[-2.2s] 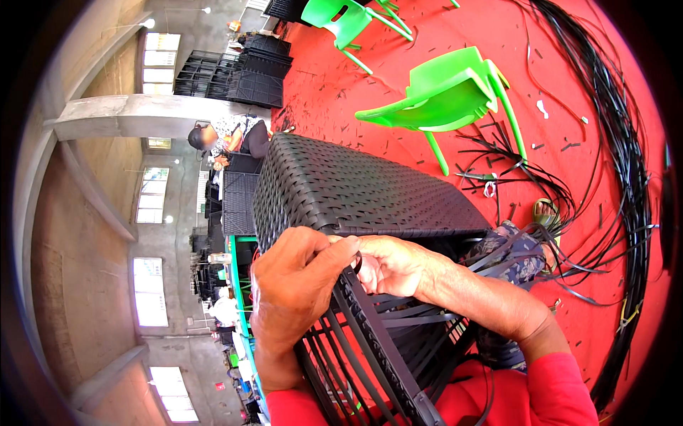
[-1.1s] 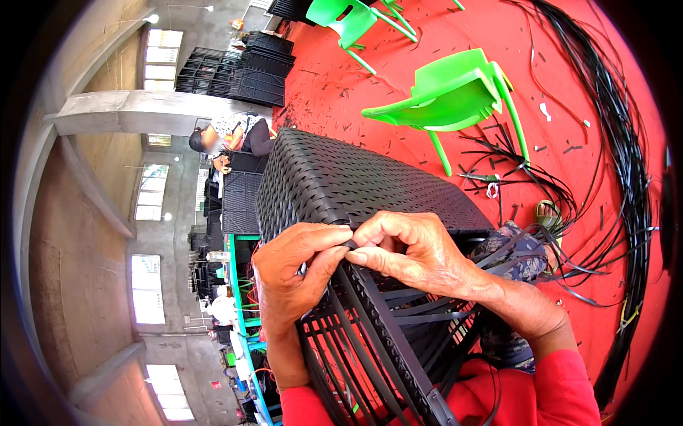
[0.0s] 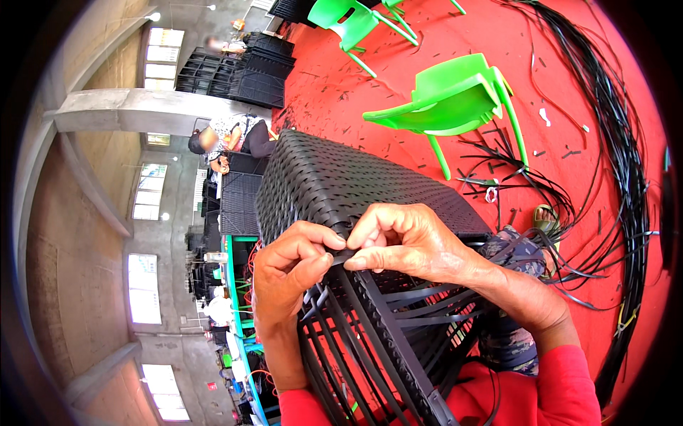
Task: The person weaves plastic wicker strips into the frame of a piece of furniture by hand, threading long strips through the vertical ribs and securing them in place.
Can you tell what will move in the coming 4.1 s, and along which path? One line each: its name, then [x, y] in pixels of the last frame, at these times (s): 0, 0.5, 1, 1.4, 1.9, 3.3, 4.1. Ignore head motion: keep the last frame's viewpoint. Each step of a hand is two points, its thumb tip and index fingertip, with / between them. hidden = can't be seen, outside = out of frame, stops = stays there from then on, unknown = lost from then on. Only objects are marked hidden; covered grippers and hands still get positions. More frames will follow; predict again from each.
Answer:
black wicker furniture frame: [361, 266] [352, 277] [354, 300] [387, 282] [415, 253] [350, 298] [378, 277]
long black plastic wicker strip: [343, 257] [342, 262] [340, 244] [366, 248] [387, 234] [366, 254] hidden
left hand: [327, 262]/[321, 274] [329, 258]/[317, 272] [296, 250]/[301, 246] [365, 320]/[363, 315] [416, 295]/[406, 286] [317, 320]/[299, 305] [358, 306]/[350, 288]
right hand: [356, 256]/[359, 253] [357, 244]/[372, 278] [349, 237]/[356, 244] [372, 211]/[380, 217] [385, 202]/[397, 211] [368, 225]/[373, 224] [379, 201]/[386, 204]

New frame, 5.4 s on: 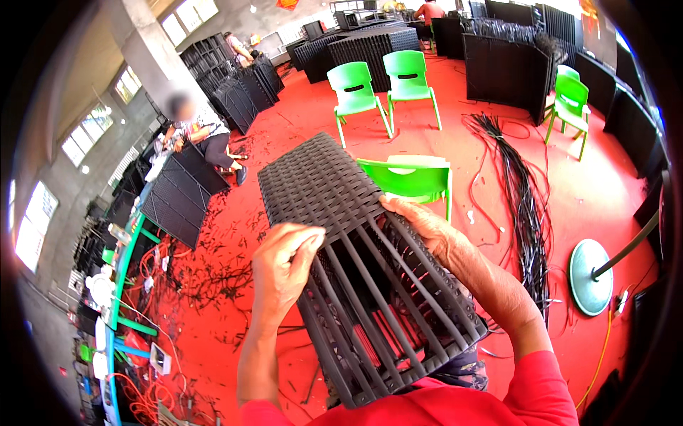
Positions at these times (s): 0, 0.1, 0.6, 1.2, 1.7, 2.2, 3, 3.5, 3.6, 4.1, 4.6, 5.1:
long black plastic wicker strip: [368, 214] [366, 210] [378, 216] [385, 213] [387, 216] [388, 216] [378, 191] [395, 231] [397, 239] [432, 299] [422, 311] [401, 210]
left hand: [320, 238]/[321, 230] [351, 222]/[354, 207] [366, 216]/[370, 206] [367, 217]/[373, 206] [370, 217]/[375, 205] [369, 219]/[375, 207] [382, 213]/[384, 208] [358, 208]/[353, 227] [355, 210]/[350, 227] [348, 215]/[341, 233] [383, 207]/[378, 217] [369, 186]/[380, 209]
right hand: [384, 197]/[375, 208] [381, 198]/[369, 211] [392, 221]/[376, 230] [394, 234]/[378, 242] [384, 242]/[375, 237] [396, 223]/[396, 233] [380, 179]/[390, 198] [528, 246]/[531, 253] [545, 277]/[549, 284] [576, 322]/[576, 318] [527, 197]/[521, 189] [448, 221]/[437, 209]

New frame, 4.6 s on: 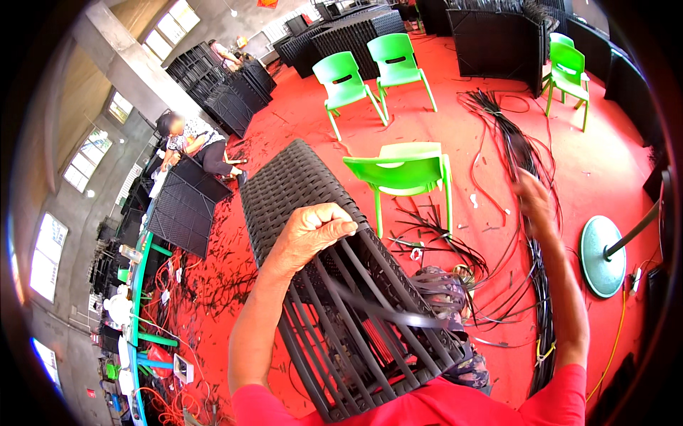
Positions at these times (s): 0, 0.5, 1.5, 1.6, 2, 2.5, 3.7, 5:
black wicker furniture frame: [339, 266] [334, 269] [335, 265] [332, 261] [335, 248] [335, 244] [339, 274] [333, 282]
long black plastic wicker strip: [411, 318] [378, 217] [400, 288] [397, 287] [399, 302] [377, 221] [328, 250] [335, 272]
left hand: [352, 220]/[353, 229] [336, 199]/[355, 218] [338, 223]/[340, 238] [332, 233]/[334, 245] [341, 273]/[339, 271] [345, 252]/[344, 237] [315, 254]/[310, 260] [314, 284]/[308, 271]
right hand: [529, 184]/[523, 174] [434, 223]/[421, 210] [340, 170]/[335, 185] [377, 164]/[373, 178] [396, 208]/[397, 213] [391, 210]/[393, 212] [340, 243]/[349, 238] [341, 265]/[359, 260]

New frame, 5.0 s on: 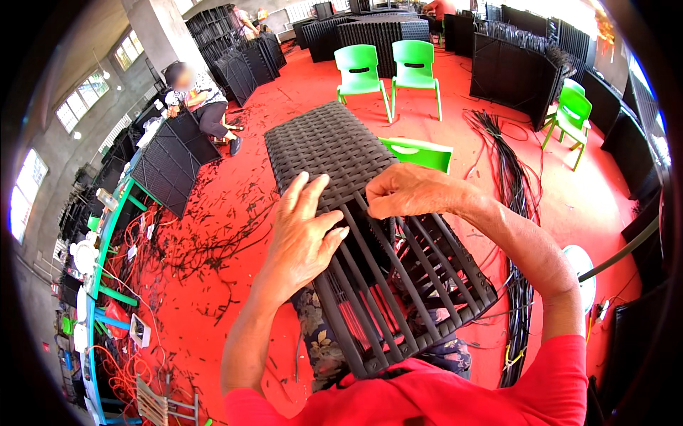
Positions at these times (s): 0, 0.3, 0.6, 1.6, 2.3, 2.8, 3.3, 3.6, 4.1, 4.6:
black wicker furniture frame: [365, 229] [366, 228] [364, 233] [361, 236] [343, 232] [317, 233] [321, 234] [322, 238] [324, 244] [311, 251]
long black plastic wicker strip: [370, 218] [363, 218] [320, 224] [317, 233] [337, 236] [314, 247] [320, 238] [316, 237] [317, 239] [305, 252]
left hand: [342, 230]/[337, 217] [343, 225]/[339, 219] [294, 224]/[297, 225] [287, 233]/[290, 234] [309, 254]/[315, 256] [288, 256]/[298, 257] [316, 254]/[327, 245] [315, 251]/[327, 237] [312, 244]/[324, 244] [294, 252]/[306, 256]
right hand: [380, 211]/[394, 211] [372, 216]/[380, 214] [340, 217]/[343, 214] [336, 216]/[339, 213] [331, 199]/[335, 200] [307, 221]/[317, 221] [314, 227]/[339, 226] [309, 224]/[330, 217] [315, 234]/[329, 226] [306, 248]/[323, 242]

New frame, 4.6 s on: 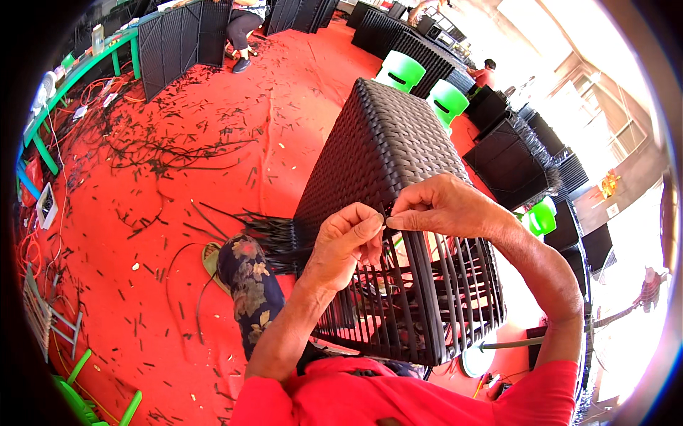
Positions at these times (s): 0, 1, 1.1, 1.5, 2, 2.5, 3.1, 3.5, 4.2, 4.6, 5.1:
black wicker furniture frame: [395, 224] [398, 222] [397, 222] [399, 220] [426, 212] [425, 206] [391, 213] [381, 211] [388, 218] [405, 219] [410, 220]
long black plastic wicker strip: [385, 222] [403, 214] [401, 213] [398, 216] [463, 223] [445, 221] [416, 193] [414, 191] [410, 202] [423, 211] [429, 213]
left hand: [373, 215]/[379, 225] [390, 226]/[400, 220] [390, 226]/[400, 220] [390, 223]/[397, 221] [368, 229]/[374, 230] [360, 229]/[368, 238] [316, 224]/[320, 212] [316, 220]/[318, 208] [317, 226]/[323, 216] [326, 233]/[331, 218] [336, 227]/[344, 215]
right hand: [401, 220]/[408, 220] [418, 209]/[434, 219] [416, 210]/[434, 218] [408, 218]/[427, 222] [376, 228]/[384, 218] [361, 229]/[365, 222] [339, 219]/[344, 212] [328, 212]/[336, 209] [337, 217]/[341, 209] [351, 224]/[362, 216] [352, 224]/[362, 213]

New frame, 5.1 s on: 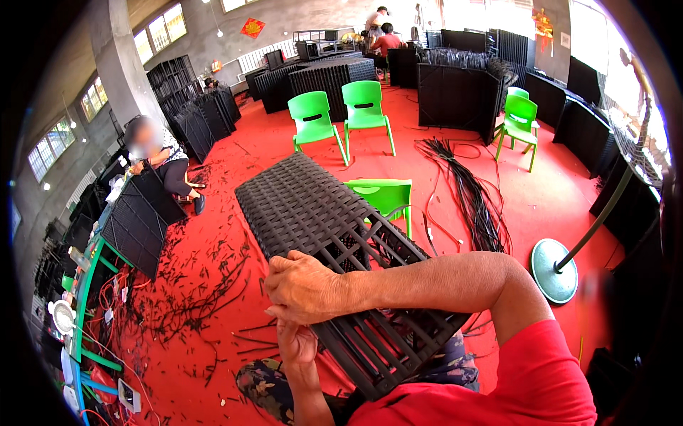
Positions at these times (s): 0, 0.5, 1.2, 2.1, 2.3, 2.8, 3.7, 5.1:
black wicker furniture frame: [339, 266] [335, 269] [305, 287] [337, 265] [338, 263] stops
long black plastic wicker strip: [352, 248] [348, 251] [315, 296] [354, 253] [354, 251] [349, 252] [346, 255] [346, 256]
left hand: [288, 313]/[293, 297] [290, 316]/[288, 302] [301, 304]/[311, 310] [296, 311]/[313, 313] [294, 306]/[307, 311] [301, 308]/[307, 323] [299, 302]/[307, 298] [297, 306]/[299, 299]
right hand: [275, 315]/[285, 298] [275, 315]/[282, 299] [283, 273]/[286, 268] [299, 313]/[300, 306] [297, 313]/[298, 305] [299, 310]/[298, 304] [302, 320]/[298, 303] [302, 318]/[300, 307]

